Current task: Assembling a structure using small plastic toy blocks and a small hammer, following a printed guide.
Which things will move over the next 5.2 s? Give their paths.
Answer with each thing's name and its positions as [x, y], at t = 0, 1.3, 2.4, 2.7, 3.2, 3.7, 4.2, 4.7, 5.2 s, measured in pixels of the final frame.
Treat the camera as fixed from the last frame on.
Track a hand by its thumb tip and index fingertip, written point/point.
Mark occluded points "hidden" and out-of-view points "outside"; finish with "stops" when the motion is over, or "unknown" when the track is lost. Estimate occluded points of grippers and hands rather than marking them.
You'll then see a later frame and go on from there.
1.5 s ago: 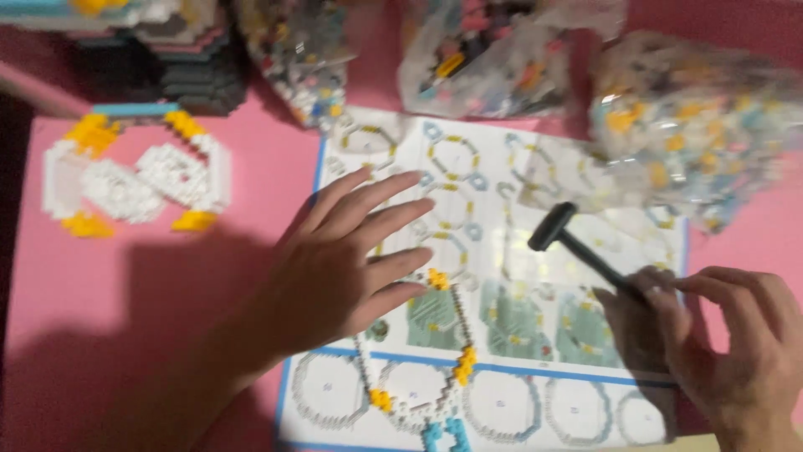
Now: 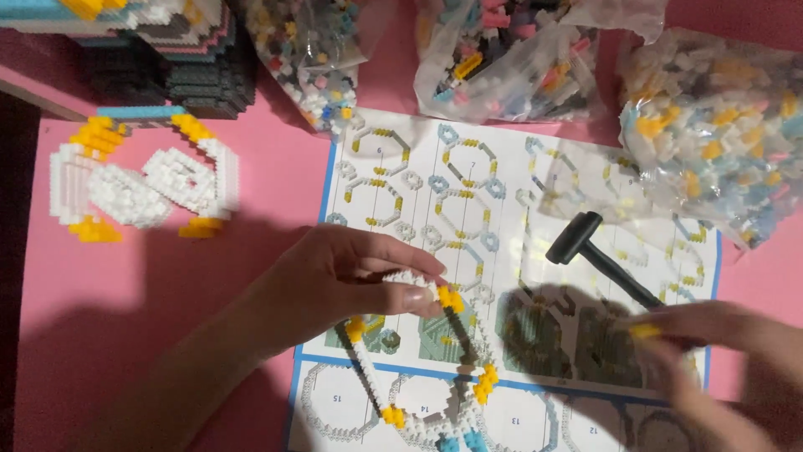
small yellow block: [644, 331] [466, 298] [460, 305] stops
left hand: [419, 295]/[442, 280] [434, 316]/[447, 284] [436, 317]/[450, 320] [439, 319]/[447, 324] [439, 318]/[449, 325] [433, 319]/[447, 332] [429, 313]/[439, 339] [435, 317]/[443, 338] [436, 316]/[447, 328]
right hand: [617, 350]/[618, 329] [479, 304]/[461, 303] [471, 306]/[460, 306] [472, 305]/[463, 308] [470, 304]/[463, 308] [468, 305]/[464, 316] [469, 306]/[468, 317] stops

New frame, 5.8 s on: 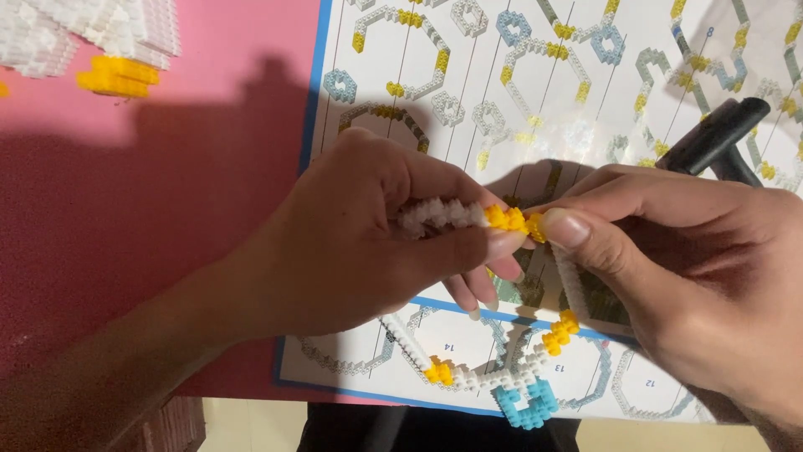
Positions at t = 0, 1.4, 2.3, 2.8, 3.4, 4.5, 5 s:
small yellow block: [536, 227] [522, 224] [520, 220] [535, 231] [531, 234] hidden hidden
left hand: [510, 246]/[511, 257] [508, 232]/[518, 262] [513, 247]/[512, 269] [514, 225]/[519, 261] [512, 224]/[511, 264] [504, 220]/[507, 268] [507, 217]/[519, 251]
right hand: [552, 217]/[538, 235] [537, 219]/[529, 233] [536, 224]/[530, 232] [555, 227]/[538, 244] [550, 224]/[544, 257] unknown

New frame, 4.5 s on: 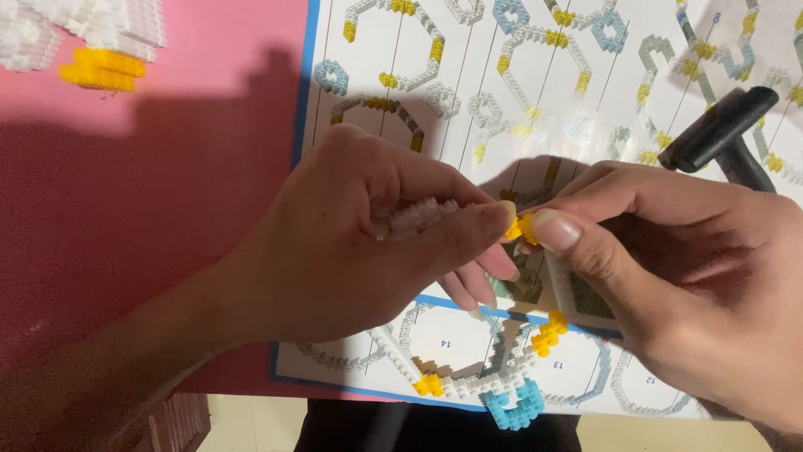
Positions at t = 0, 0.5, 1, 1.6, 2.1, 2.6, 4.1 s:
white, yellow and blue block ring: [467, 310] [476, 301] [490, 303] [499, 307] [489, 303] stops
left hand: [509, 218]/[512, 267] [513, 215]/[524, 250] [511, 217]/[533, 244] [523, 215]/[509, 276] [517, 212]/[492, 288] [515, 212]/[509, 258] [509, 220]/[521, 253]

